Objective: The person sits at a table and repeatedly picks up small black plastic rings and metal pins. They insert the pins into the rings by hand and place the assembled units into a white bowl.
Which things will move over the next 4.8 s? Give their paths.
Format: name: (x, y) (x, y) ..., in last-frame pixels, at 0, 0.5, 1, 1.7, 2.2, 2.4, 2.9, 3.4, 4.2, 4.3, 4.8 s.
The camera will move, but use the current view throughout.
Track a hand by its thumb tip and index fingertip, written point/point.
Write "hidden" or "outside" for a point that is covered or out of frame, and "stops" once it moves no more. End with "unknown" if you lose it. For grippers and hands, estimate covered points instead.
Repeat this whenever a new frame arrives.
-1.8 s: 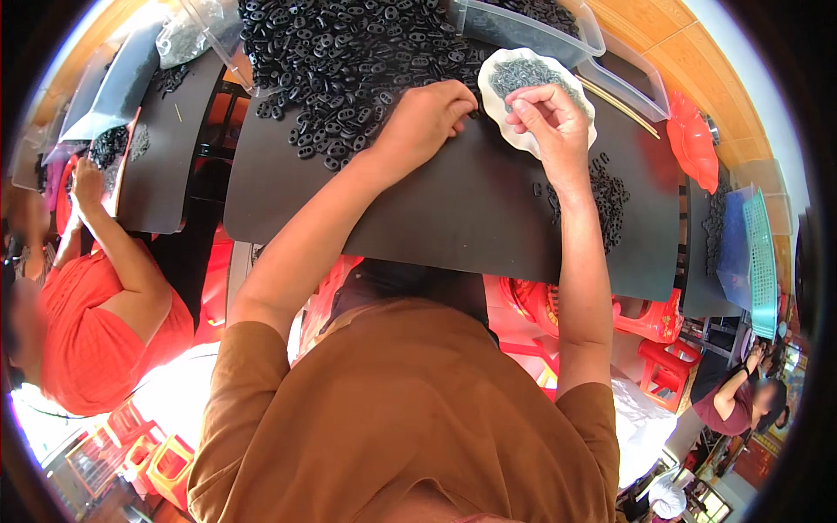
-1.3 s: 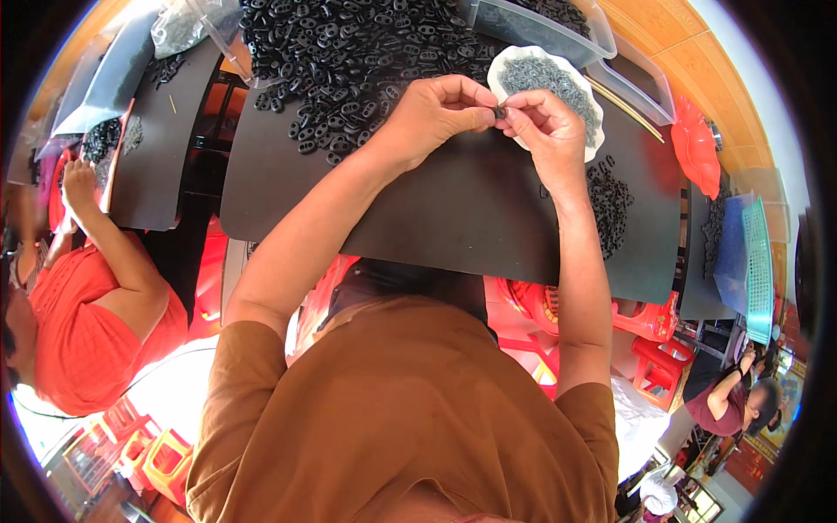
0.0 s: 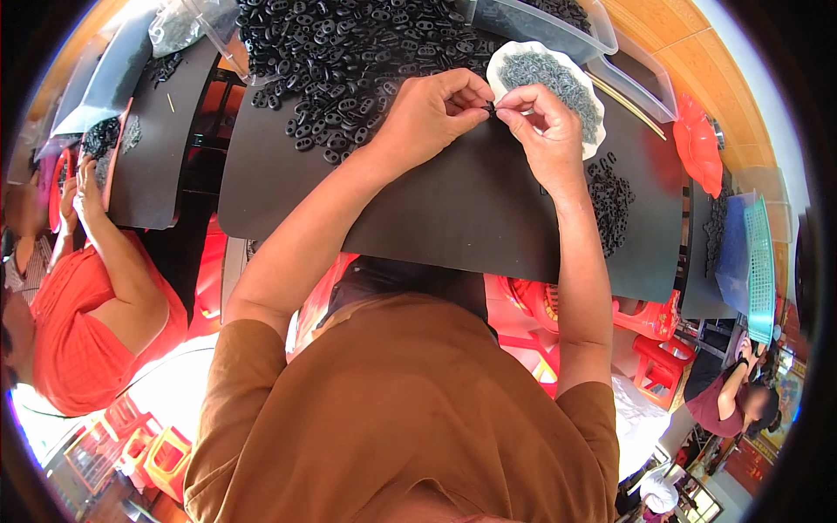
small black plastic insert: (490, 109) (490, 109) (490, 110) (489, 111) (490, 111) (497, 99) (466, 125) (474, 118) hidden hidden hidden
left hand: (483, 115)/(485, 100) (483, 114)/(484, 100) (482, 122)/(485, 109) (481, 120)/(480, 98) (486, 119)/(482, 102) (489, 106)/(485, 93) (387, 87)/(390, 75) (433, 82)/(438, 72) (462, 111)/(468, 100) (462, 112)/(467, 100) (454, 126)/(459, 118)
right hand: (499, 111)/(505, 105) (499, 113)/(505, 107) (499, 119)/(498, 115) (501, 118)/(501, 110) (501, 114)/(502, 113) (495, 109)/(498, 107) (472, 126)/(474, 124) (478, 120)/(477, 111) (471, 121)/(481, 107) (470, 122)/(481, 106) (459, 132)/(473, 118)

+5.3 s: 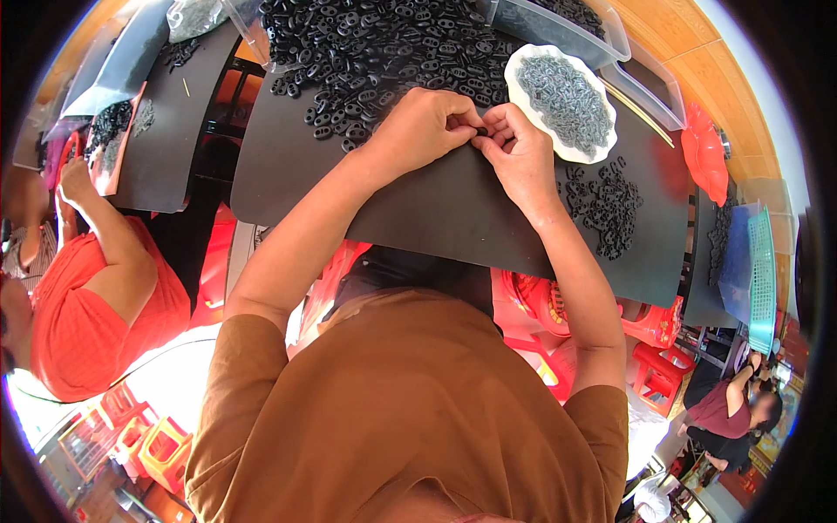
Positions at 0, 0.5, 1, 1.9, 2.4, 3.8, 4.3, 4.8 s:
left hand: (468, 130)/(472, 124) (469, 132)/(472, 128) (464, 133)/(468, 127) (464, 134)/(469, 127) (463, 134)/(464, 130) (451, 117)/(456, 108) (511, 172)/(521, 163) (533, 186)/(529, 182)
right hand: (478, 138)/(487, 124) (479, 142)/(488, 124) (481, 144)/(488, 126) (481, 143)/(487, 136) (482, 143)/(487, 139) (539, 106)/(539, 99) (544, 108)/(547, 107) (561, 93)/(563, 87)

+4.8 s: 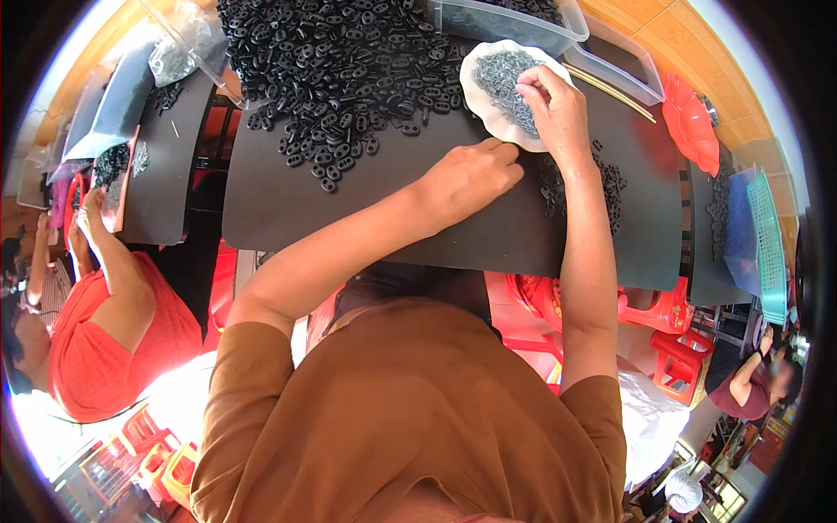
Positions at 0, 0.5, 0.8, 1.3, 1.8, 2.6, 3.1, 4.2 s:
small black plastic insert: hidden (481, 124) (470, 109) (468, 107) (469, 109) (467, 107) (467, 113) (466, 106)
left hand: (505, 183)/(501, 179) (475, 127)/(478, 125) (462, 107)/(467, 106) (463, 108)/(462, 105) (463, 111)/(462, 108) (463, 112)/(459, 109) (464, 118)/(461, 116) (458, 109)/(459, 101)
right hand: (521, 85)/(522, 79) (501, 95)/(498, 86) (487, 102)/(488, 99) (481, 107)/(482, 104) (481, 110)/(480, 107) (476, 108)/(482, 100) (476, 107)/(472, 101) (478, 111)/(478, 105)

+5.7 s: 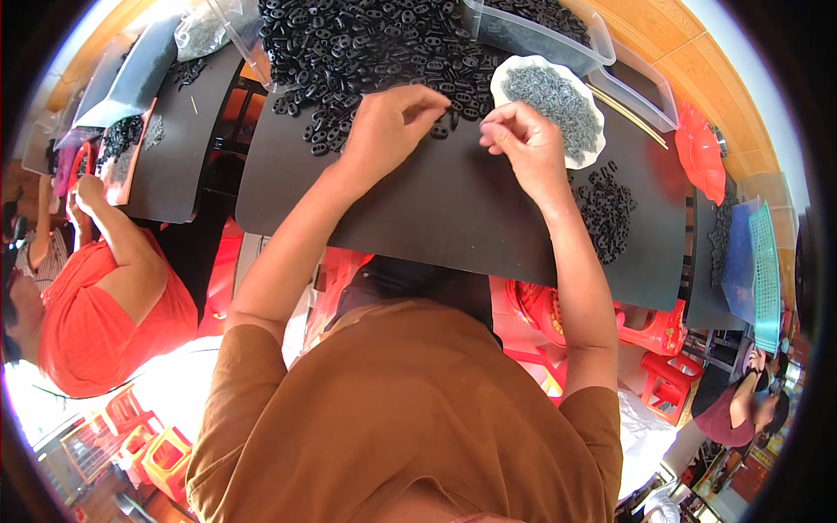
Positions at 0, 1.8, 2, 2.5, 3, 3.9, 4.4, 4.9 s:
black oval plastic ring: hidden hidden hidden (439, 117) (460, 122) (467, 121) (469, 125) (465, 137)
left hand: (436, 115)/(441, 105) (438, 112)/(455, 106) (440, 112)/(464, 105) (440, 123)/(469, 100) (454, 125)/(462, 111) (459, 128)/(466, 115) (459, 132)/(464, 120) (459, 137)/(463, 127)
right hand: (483, 124)/(486, 124) (468, 142)/(471, 138) (470, 138)/(471, 134) (473, 135)/(477, 131) (469, 141)/(472, 136) (470, 139)/(474, 132) (469, 139)/(481, 130) (464, 143)/(474, 132)

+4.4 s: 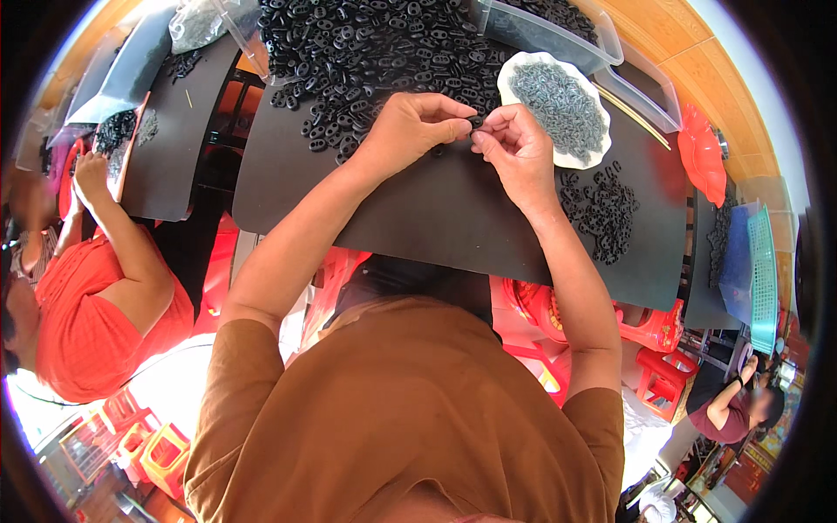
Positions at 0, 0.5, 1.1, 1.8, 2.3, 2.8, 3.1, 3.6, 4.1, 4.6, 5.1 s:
black oval plastic ring: (475, 122) (470, 133) (473, 140) (473, 141) (471, 143) hidden hidden hidden hidden hidden hidden
left hand: (464, 128)/(469, 116) (464, 134)/(468, 123) (464, 141)/(469, 133) (464, 143)/(467, 137) (460, 144)/(461, 140) (462, 136)/(467, 130) (460, 135)/(465, 130) (420, 152)/(424, 136) (544, 222)/(562, 214) (529, 218)/(545, 216) (499, 177)/(507, 171)
right hand: (475, 136)/(487, 127) (469, 139)/(479, 129) (477, 148)/(481, 137) (479, 147)/(483, 142) (477, 149)/(483, 146) (544, 65)/(545, 64) (569, 50)/(567, 41) (543, 121)/(545, 120) (541, 120)/(542, 115) (547, 121)/(550, 118) (546, 113)/(543, 109)

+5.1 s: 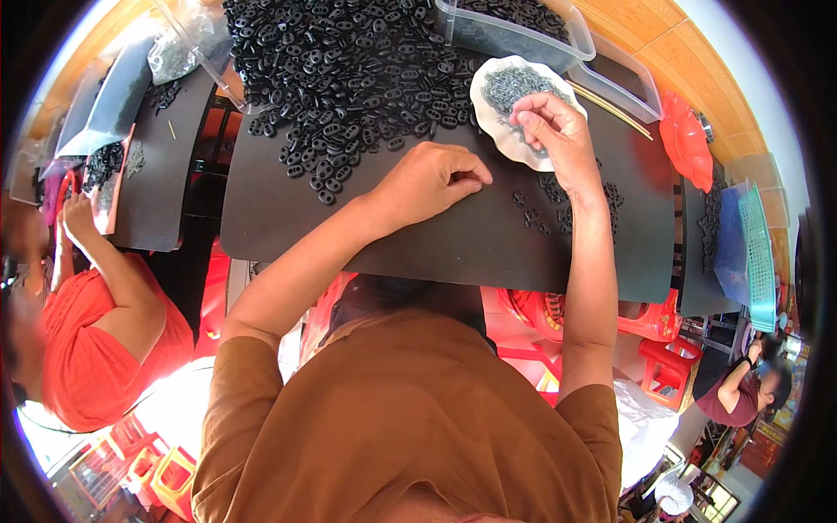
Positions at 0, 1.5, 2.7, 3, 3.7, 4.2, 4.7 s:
small black plastic insert: hidden (467, 180) hidden hidden hidden (476, 143) (475, 142)
left hand: (476, 187)/(483, 180) (466, 136)/(466, 132) (456, 128)/(457, 120) (453, 124)/(454, 115) (456, 129)/(456, 121) (461, 134)/(461, 127) (462, 136)/(462, 131)
right hand: (519, 117)/(515, 114) (477, 136)/(478, 131) (471, 176)/(476, 166) (477, 186)/(479, 174) (481, 186)/(484, 175) (481, 145)/(482, 138) (482, 147)/(481, 140)

